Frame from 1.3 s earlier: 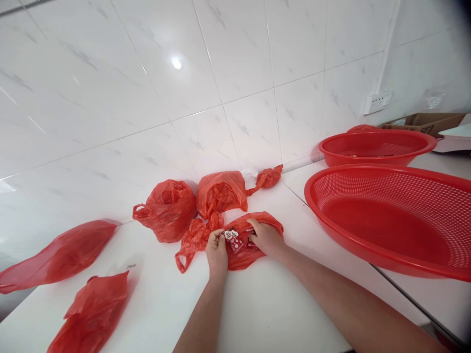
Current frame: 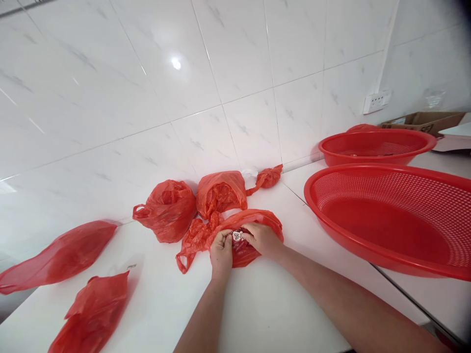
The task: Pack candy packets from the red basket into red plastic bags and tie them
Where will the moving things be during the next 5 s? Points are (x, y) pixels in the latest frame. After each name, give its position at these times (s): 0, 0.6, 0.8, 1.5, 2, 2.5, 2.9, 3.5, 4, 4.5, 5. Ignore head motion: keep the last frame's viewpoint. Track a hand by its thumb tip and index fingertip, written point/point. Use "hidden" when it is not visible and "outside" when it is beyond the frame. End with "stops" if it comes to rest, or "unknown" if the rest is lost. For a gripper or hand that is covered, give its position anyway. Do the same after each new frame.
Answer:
left hand: (231, 235)/(233, 233) (236, 238)/(240, 237) (236, 238)/(240, 237) (240, 238)/(237, 226) (239, 237)/(238, 230) (239, 236)/(234, 226) (239, 236)/(242, 236) (237, 236)/(240, 236) (237, 236)/(238, 241) (239, 237)/(241, 238) (239, 237)/(240, 242)
right hand: (244, 233)/(244, 235) (249, 229)/(252, 240) (249, 229)/(254, 239) (251, 224)/(260, 234) (250, 225)/(260, 234) (250, 225)/(258, 235) (247, 227)/(254, 237) (246, 230)/(251, 239) (244, 234)/(246, 242) stops

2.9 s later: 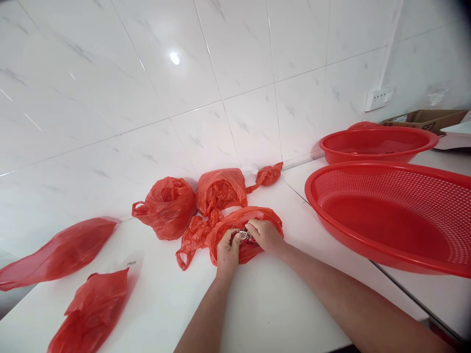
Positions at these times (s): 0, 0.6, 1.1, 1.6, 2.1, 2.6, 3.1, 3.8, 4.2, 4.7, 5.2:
left hand: (239, 234)/(242, 233) (237, 233)/(240, 233) (237, 234)/(238, 239) (239, 234)/(241, 236) (239, 234)/(240, 239) (238, 233)/(240, 239) (236, 232)/(237, 242) (234, 230)/(236, 239) (236, 231)/(237, 236) stops
right hand: (247, 225)/(254, 235) (246, 227)/(251, 237) (244, 231)/(246, 239) (245, 231)/(245, 238) (244, 232)/(245, 239) (248, 226)/(255, 233) (245, 225)/(256, 233) (241, 234)/(254, 239) (243, 232)/(256, 236) (245, 230)/(255, 236) (244, 228)/(244, 232)

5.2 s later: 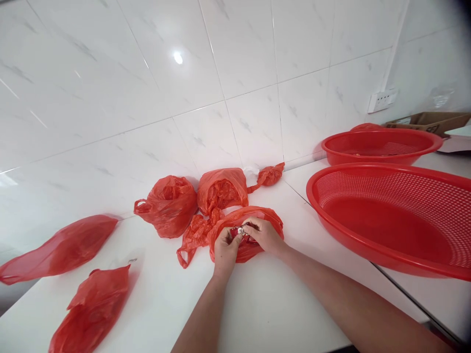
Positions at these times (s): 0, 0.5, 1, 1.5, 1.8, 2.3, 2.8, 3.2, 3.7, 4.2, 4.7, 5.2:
red and yellow candy packets: (241, 232) (241, 236) (243, 240) (244, 235) (246, 234) (249, 238) (250, 235) (244, 233) (239, 232) (234, 231) (239, 225) (238, 227)
left hand: (242, 234)/(239, 232) (239, 233)/(240, 238) (238, 234)/(239, 241) (227, 235)/(229, 230) (233, 238)/(237, 235) (237, 239)/(242, 237) (243, 240)/(244, 232) (241, 239)/(236, 224) (229, 231)/(232, 227) (225, 231)/(228, 231) (234, 232)/(227, 221) (237, 233)/(235, 226)
right hand: (245, 227)/(244, 231) (243, 232)/(243, 235) (243, 231)/(252, 239) (252, 221)/(255, 231) (251, 223)/(248, 224) (252, 230)/(250, 224) (249, 240)/(249, 222) (243, 241)/(244, 221) (249, 224)/(253, 232) (245, 229)/(247, 232) (249, 223)/(247, 222) (246, 227)/(248, 229)

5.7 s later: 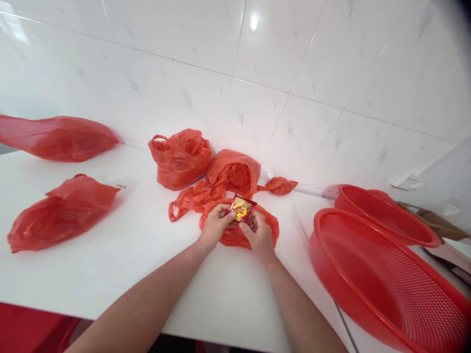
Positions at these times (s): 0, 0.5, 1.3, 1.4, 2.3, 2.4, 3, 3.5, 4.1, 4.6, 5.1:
red and yellow candy packets: (241, 209) (237, 214) (233, 219) (233, 219) (233, 221) (232, 221) (233, 220) (239, 214) (238, 214) (239, 215) (243, 212)
left hand: (237, 212)/(235, 211) (237, 212)/(236, 206) (228, 207)/(225, 216) (228, 207)/(224, 217) (231, 208)/(228, 214) (230, 207)/(228, 215) (229, 206)/(227, 215) (236, 212)/(233, 214) (234, 211)/(235, 212) (234, 210)/(235, 214) (235, 212)/(231, 210)
right hand: (241, 223)/(244, 215) (242, 222)/(241, 219) (240, 224)/(239, 217) (240, 224)/(239, 217) (240, 225)/(238, 218) (240, 225)/(238, 218) (241, 225)/(239, 218) (246, 220)/(245, 214) (241, 223)/(240, 221) (242, 223)/(238, 223) (247, 219)/(246, 218)

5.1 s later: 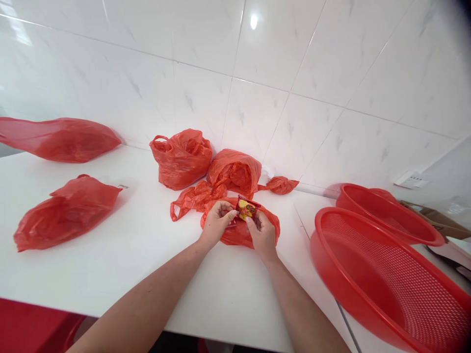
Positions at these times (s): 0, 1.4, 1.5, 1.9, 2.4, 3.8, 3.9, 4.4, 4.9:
red and yellow candy packets: (244, 211) (234, 208) (236, 209) (241, 210) (240, 212) (246, 219) stops
left hand: (236, 211)/(232, 209) (240, 214)/(240, 209) (240, 215)/(239, 208) (241, 215)/(240, 206) (236, 212)/(240, 211) (242, 224)/(245, 215) (242, 223)/(244, 215) (237, 217)/(240, 213) (236, 219)/(242, 220)
right hand: (248, 218)/(247, 218) (242, 223)/(242, 214) (245, 221)/(246, 212) (249, 217)/(248, 212) (244, 220)/(246, 221) (256, 213)/(251, 213) (255, 213)/(251, 212) (251, 217)/(248, 215) (243, 221)/(240, 212)

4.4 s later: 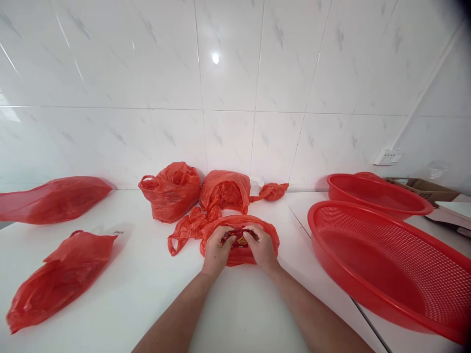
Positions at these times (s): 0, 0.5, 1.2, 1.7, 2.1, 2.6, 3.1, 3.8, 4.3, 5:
left hand: (233, 237)/(236, 232) (232, 238)/(237, 238) (229, 236)/(231, 236) (232, 236)/(230, 240) (232, 236)/(228, 239) (231, 237)/(229, 241) (230, 238)/(230, 242) (237, 243)/(236, 236) (227, 240)/(233, 234) (227, 235)/(231, 231)
right hand: (246, 233)/(243, 232) (239, 238)/(235, 231) (245, 234)/(239, 229) (247, 234)/(249, 239) (245, 236)/(247, 240) (243, 236)/(240, 235) (243, 238)/(239, 239) (248, 237)/(245, 233) (246, 235)/(244, 230) (246, 235)/(244, 228)

